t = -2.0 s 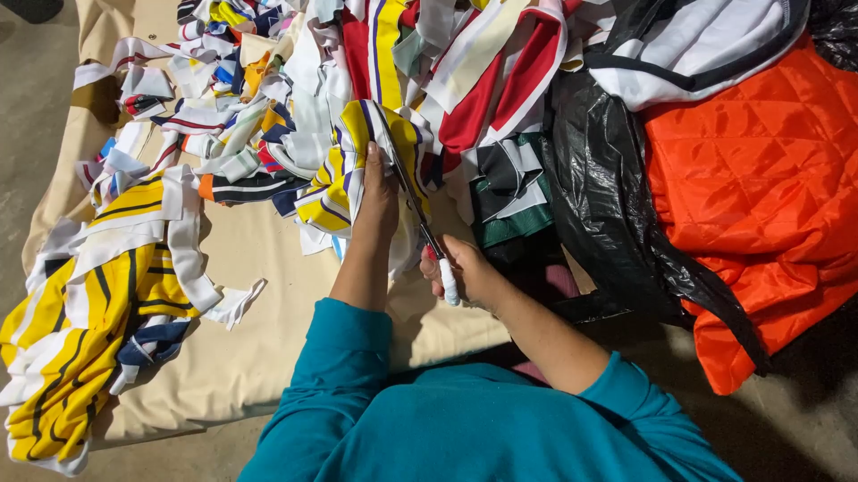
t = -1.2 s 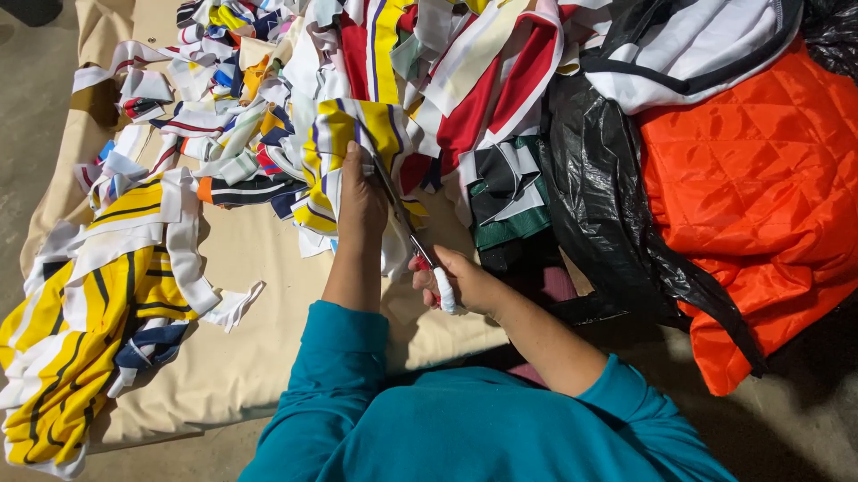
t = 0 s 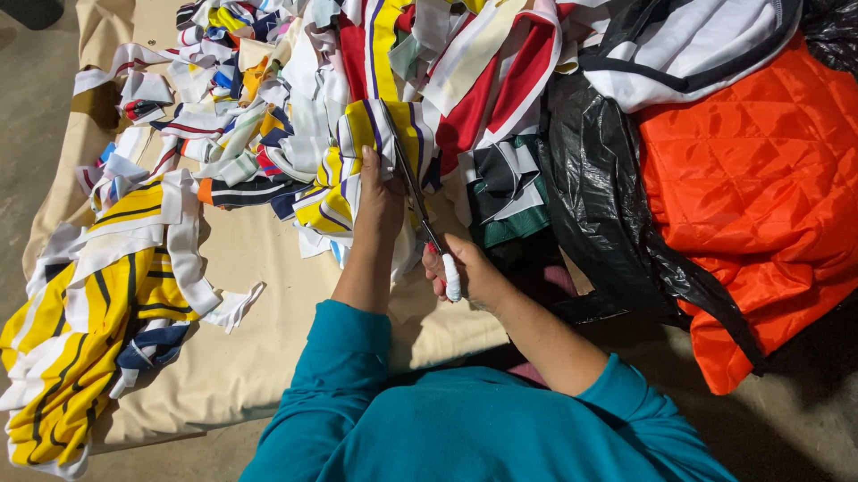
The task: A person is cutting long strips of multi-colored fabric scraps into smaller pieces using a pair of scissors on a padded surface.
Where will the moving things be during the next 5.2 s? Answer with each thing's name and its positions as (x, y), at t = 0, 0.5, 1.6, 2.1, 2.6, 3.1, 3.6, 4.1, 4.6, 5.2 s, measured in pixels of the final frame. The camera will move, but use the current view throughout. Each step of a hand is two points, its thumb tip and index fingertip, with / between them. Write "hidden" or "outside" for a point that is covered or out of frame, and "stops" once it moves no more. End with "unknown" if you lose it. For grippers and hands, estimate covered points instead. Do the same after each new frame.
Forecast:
scissors with red and white handles: (417, 206) (390, 224) (408, 213) (405, 218) (408, 210) (408, 212) (413, 205) (407, 220) (414, 208) (395, 220)
yellow fabric with white and purple stripes: (357, 158) (288, 167) (329, 173) (329, 162) (332, 162) (337, 164) (340, 162) (332, 153) (347, 155) (328, 152)
left hand: (361, 148)/(382, 135) (299, 133)/(325, 124) (349, 137)/(353, 138) (346, 129)/(347, 128) (345, 131)/(352, 135) (360, 136)/(359, 130) (364, 138)/(365, 135) (363, 153)/(365, 146) (381, 161)/(382, 167) (335, 135)/(350, 126)
right hand: (417, 252)/(427, 263) (405, 285)/(416, 278) (414, 270)/(423, 266) (411, 273)/(420, 268) (416, 267)/(423, 265) (415, 265)/(422, 267) (415, 265)/(425, 264) (411, 268)/(416, 270) (418, 259)/(422, 264) (409, 283)/(421, 278)

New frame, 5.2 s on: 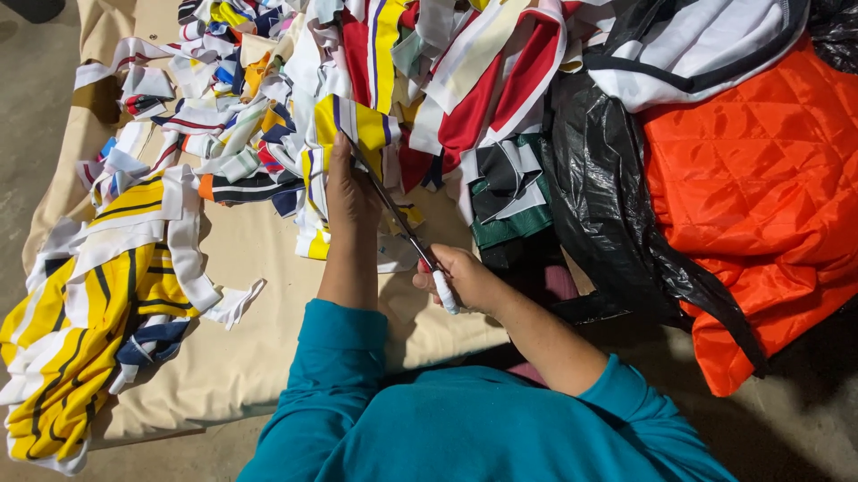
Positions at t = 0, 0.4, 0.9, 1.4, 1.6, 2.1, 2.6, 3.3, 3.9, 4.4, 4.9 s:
scissors with red and white handles: (397, 218) (409, 210) (415, 206) (402, 218) (408, 211) (414, 207) (416, 208) (397, 221) (414, 207) stops
yellow fabric with white and purple stripes: (331, 150) (350, 154) (354, 154) (336, 151) (346, 156) (353, 157) (358, 155) (344, 146) (356, 156) (362, 154) (357, 143)
left hand: (338, 133)/(353, 123) (371, 143)/(378, 132) (375, 151)/(382, 152) (354, 143)/(363, 130) (367, 146)/(379, 133) (369, 148)/(385, 136) (388, 156)/(395, 146) (333, 133)/(348, 124) (364, 146)/(394, 130) (386, 147)/(394, 144) (347, 133)/(368, 128)
right hand: (411, 282)/(422, 277) (412, 266)/(418, 266) (416, 262)/(425, 263) (404, 277)/(413, 277) (410, 266)/(415, 267) (415, 261)/(420, 260) (415, 263)/(418, 261) (410, 282)/(418, 276) (419, 261)/(419, 261) (420, 259)/(423, 259) (414, 264)/(425, 259)

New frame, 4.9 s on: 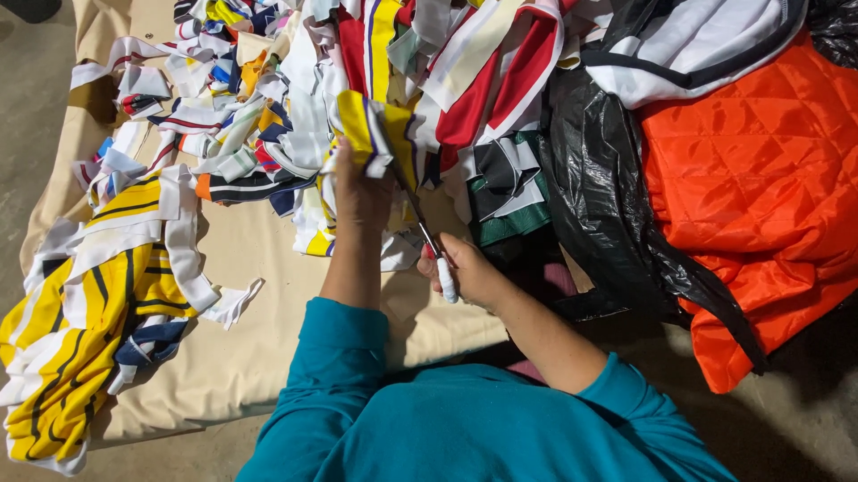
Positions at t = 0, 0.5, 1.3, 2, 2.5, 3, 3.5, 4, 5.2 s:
left hand: (344, 132)/(366, 127) (386, 157)/(379, 153) (395, 164)/(385, 165) (357, 141)/(365, 134) (385, 141)/(392, 145) (343, 125)/(357, 120) (349, 127)/(367, 115) (349, 126)/(367, 114) (391, 137)/(385, 134)

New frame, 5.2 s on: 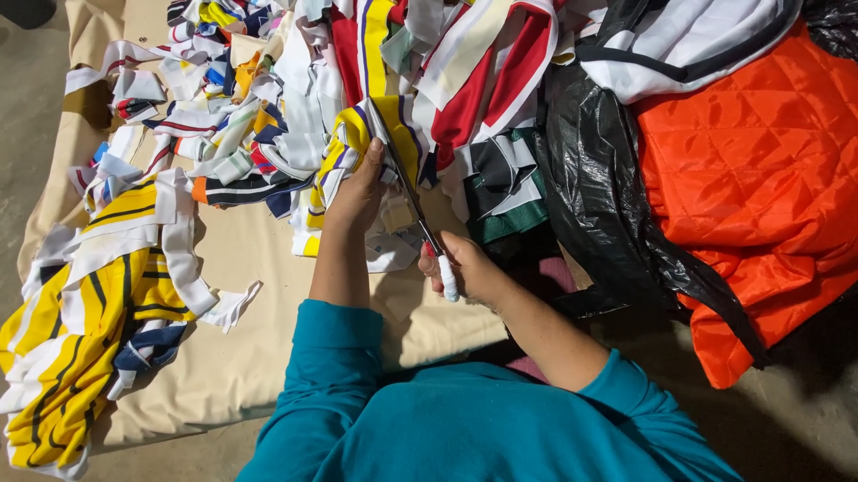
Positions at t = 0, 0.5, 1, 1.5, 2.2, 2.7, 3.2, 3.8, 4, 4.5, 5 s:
scissors with red and white handles: (412, 201) (410, 203) (412, 199) (412, 199) (412, 200) (390, 221) (402, 207) (402, 208) (405, 206) (413, 199) (413, 201)
yellow fabric with white and purple stripes: (353, 145) (337, 141) (343, 143) (347, 142) (351, 151) (337, 144) (333, 149) (339, 148) (343, 148) (353, 150) (354, 148)
left hand: (383, 136)/(379, 134) (346, 131)/(346, 130) (357, 136)/(362, 135) (359, 140)/(360, 142) (375, 143)/(374, 142) (318, 134)/(336, 130) (334, 134)/(354, 118) (357, 137)/(362, 124) (377, 155)/(366, 139) (397, 154)/(390, 142) (389, 155)/(383, 150)
right hand: (415, 260)/(424, 259) (412, 258)/(419, 256) (416, 251)/(415, 252) (417, 253)/(422, 254) (412, 254)/(421, 262) (406, 280)/(415, 275) (412, 266)/(415, 264) (410, 264)/(418, 267) (416, 263)/(415, 266) (420, 251)/(419, 258) (412, 256)/(423, 258)

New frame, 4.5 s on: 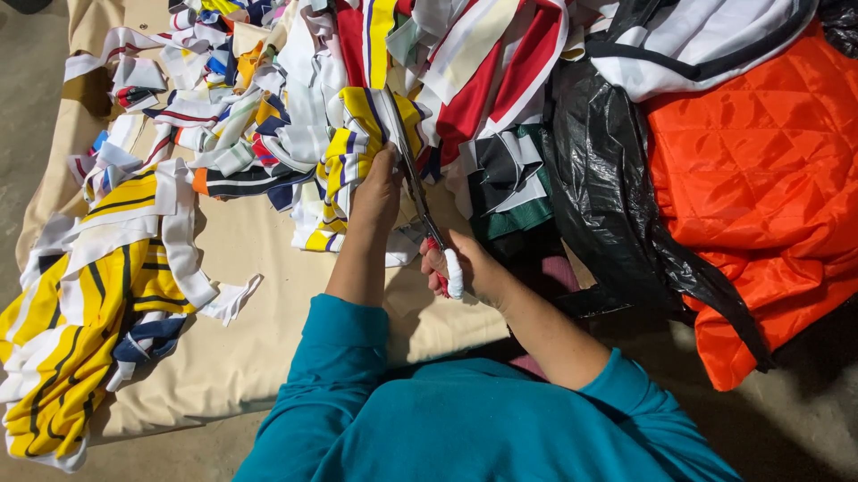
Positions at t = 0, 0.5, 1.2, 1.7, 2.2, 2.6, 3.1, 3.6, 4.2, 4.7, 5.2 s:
yellow fabric with white and purple stripes: (357, 143) (357, 141) (343, 143) (343, 141) (352, 143) (354, 144) (350, 143) (342, 142) (355, 148) (343, 143) (344, 155)
left hand: (401, 147)/(394, 135) (393, 148)/(386, 144) (372, 134)/(370, 128) (365, 132)/(362, 128) (385, 129)/(382, 126) (387, 137)/(385, 130) (380, 139)/(380, 134) (355, 127)/(361, 123) (370, 132)/(382, 130) (350, 126)/(364, 123) (354, 136)/(371, 122)

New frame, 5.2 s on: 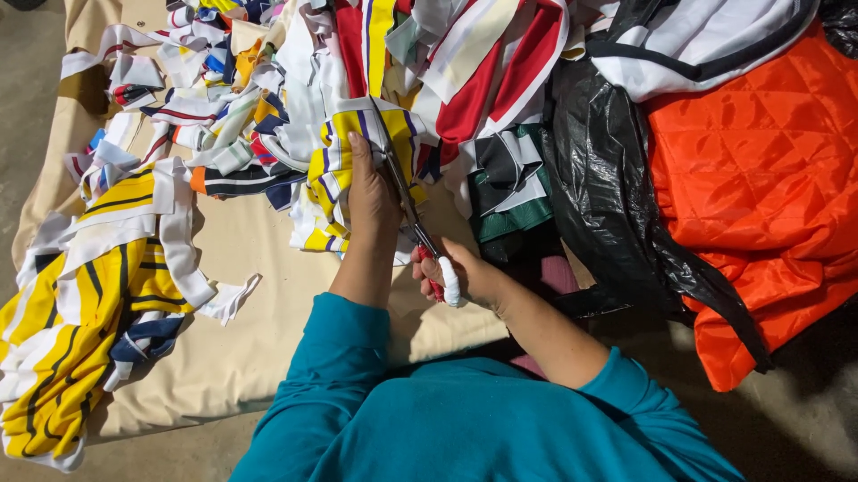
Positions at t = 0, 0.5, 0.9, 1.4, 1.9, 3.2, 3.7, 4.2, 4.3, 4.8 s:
scissors with red and white handles: (408, 204) (413, 196) (417, 190) (407, 199) (414, 194) (412, 195) (422, 187) (424, 188) (423, 188) (409, 197)
yellow fabric with white and purple stripes: (343, 154) (349, 152) (357, 151) (341, 151) (354, 154) (345, 154) (363, 162) (364, 164) (355, 164) (339, 166)
left hand: (353, 135)/(370, 121) (359, 129)/(377, 120) (380, 132)/(381, 120) (349, 126)/(360, 116) (373, 135)/(376, 124) (361, 127)/(360, 118) (385, 141)/(389, 137) (387, 142)/(394, 138) (378, 136)/(383, 132) (355, 136)/(369, 127)
right hand: (416, 258)/(415, 259) (416, 251)/(423, 256) (420, 248)/(419, 249) (411, 258)/(420, 257) (418, 249)/(417, 250) (415, 251)/(424, 253) (425, 243)/(421, 248) (424, 240)/(424, 244) (420, 243)/(425, 245) (416, 252)/(418, 251)

